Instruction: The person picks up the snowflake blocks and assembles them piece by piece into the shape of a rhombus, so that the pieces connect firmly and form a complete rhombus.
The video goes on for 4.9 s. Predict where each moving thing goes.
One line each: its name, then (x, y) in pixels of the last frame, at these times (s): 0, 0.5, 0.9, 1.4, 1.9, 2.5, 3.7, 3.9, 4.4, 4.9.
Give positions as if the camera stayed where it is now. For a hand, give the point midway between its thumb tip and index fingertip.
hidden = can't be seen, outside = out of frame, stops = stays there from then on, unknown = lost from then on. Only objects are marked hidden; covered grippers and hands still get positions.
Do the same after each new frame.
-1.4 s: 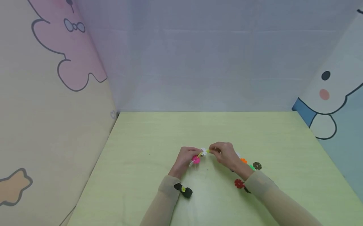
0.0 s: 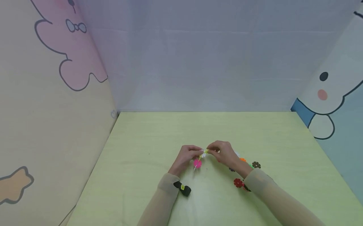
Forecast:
white snowflake block: (237, 154) (236, 154) (235, 154) (235, 153) (234, 152) (221, 151) (214, 152) stops
right hand: (206, 151) (224, 151) (233, 155) (234, 154) (232, 152) (221, 150) (214, 149) (213, 150) (211, 151) (210, 151)

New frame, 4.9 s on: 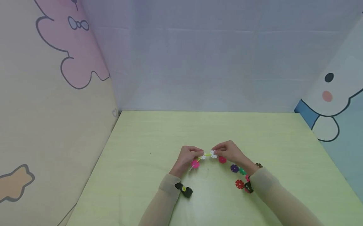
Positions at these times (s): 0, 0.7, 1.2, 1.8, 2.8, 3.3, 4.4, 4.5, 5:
pink snowflake block: (222, 159) (222, 159) (222, 159) (222, 159) (222, 159) (224, 159) (219, 150) stops
right hand: (213, 152) (212, 151) (212, 150) (211, 149) (219, 154) (221, 160) (218, 150) stops

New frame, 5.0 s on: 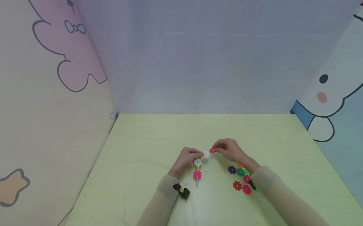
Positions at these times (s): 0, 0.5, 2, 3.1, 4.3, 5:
right hand: (212, 150) (212, 150) (209, 151) (207, 151) (237, 158) (239, 163)

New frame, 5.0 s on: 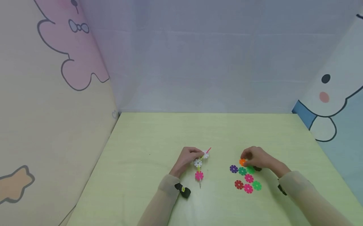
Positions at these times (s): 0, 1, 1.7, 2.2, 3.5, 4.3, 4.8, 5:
orange snowflake block: (243, 162) (231, 149) (216, 146) (214, 146) (212, 147) (211, 147) stops
right hand: (241, 162) (230, 148) (216, 145) (215, 144) (213, 146) (211, 147) (211, 146) (208, 146)

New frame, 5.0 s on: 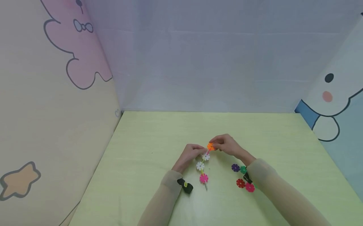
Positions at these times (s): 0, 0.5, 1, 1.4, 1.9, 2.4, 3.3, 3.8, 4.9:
brown snowflake block: (259, 167) (259, 167) (259, 167) (259, 167) (259, 167) (259, 165) (255, 157) (231, 153) (211, 153)
right hand: (210, 145) (209, 145) (230, 148) (244, 154) (252, 161) (257, 166) (254, 156) (231, 154) (210, 155)

